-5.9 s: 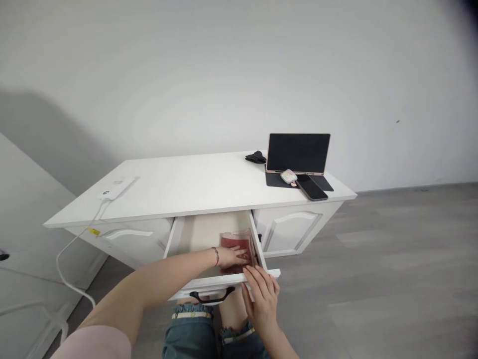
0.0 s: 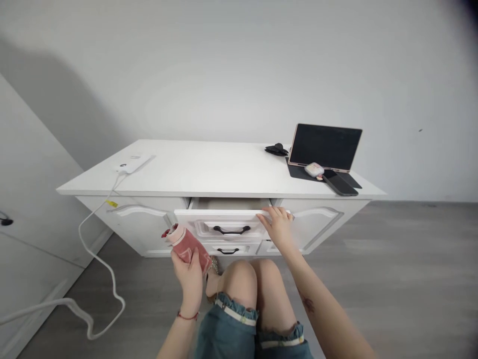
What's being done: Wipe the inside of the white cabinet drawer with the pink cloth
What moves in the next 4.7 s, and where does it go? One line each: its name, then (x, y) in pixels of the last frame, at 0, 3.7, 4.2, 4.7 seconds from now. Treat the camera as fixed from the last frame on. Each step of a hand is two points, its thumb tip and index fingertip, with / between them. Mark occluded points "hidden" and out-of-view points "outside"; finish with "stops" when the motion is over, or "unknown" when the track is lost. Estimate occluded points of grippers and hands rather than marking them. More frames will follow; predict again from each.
pink patterned cloth: hidden (184, 323) (225, 324) (239, 322)
white top drawer with black handle: (232, 224) (232, 212) stops
right hand: (259, 214)/(262, 212) (268, 202)/(290, 190) (251, 295)/(234, 293) (246, 301)/(242, 301)

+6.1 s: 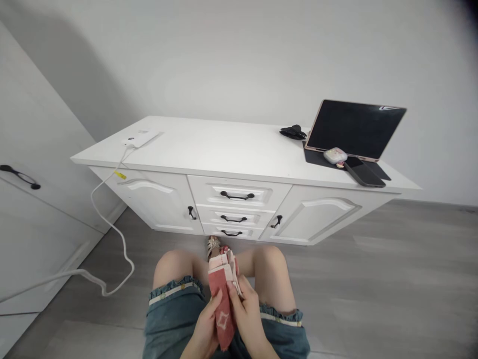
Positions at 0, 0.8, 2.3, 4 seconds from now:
pink patterned cloth: (223, 299) (242, 314) (222, 301) (221, 256)
white middle drawer with black handle: (234, 216) (234, 216) (233, 221) (232, 261)
left hand: (226, 292)/(230, 284) (227, 325)/(209, 259) (217, 308)/(216, 297) (215, 253)/(214, 245)
right hand: (230, 283)/(224, 277) (243, 292)/(242, 304) (234, 238)/(233, 225) (236, 288)/(232, 267)

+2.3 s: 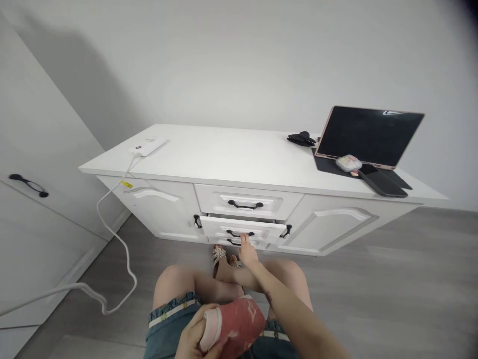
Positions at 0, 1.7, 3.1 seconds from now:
pink patterned cloth: (234, 327) (231, 272) hidden
white middle drawer with black handle: (240, 231) (239, 274) (239, 280)
left hand: (228, 335)/(227, 321) (224, 268)/(222, 259) unknown
right hand: (242, 249)/(240, 235) (246, 306)/(240, 281) (243, 306)/(238, 282)

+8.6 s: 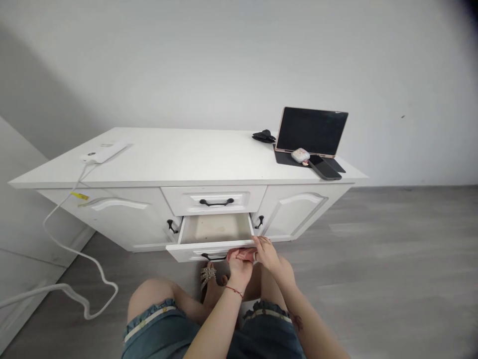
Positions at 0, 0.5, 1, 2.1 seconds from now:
pink patterned cloth: (245, 255) (222, 263) (190, 258) (205, 255)
left hand: (242, 247)/(247, 249) (212, 259)/(214, 260) (190, 250)/(190, 250) (189, 252)/(185, 255)

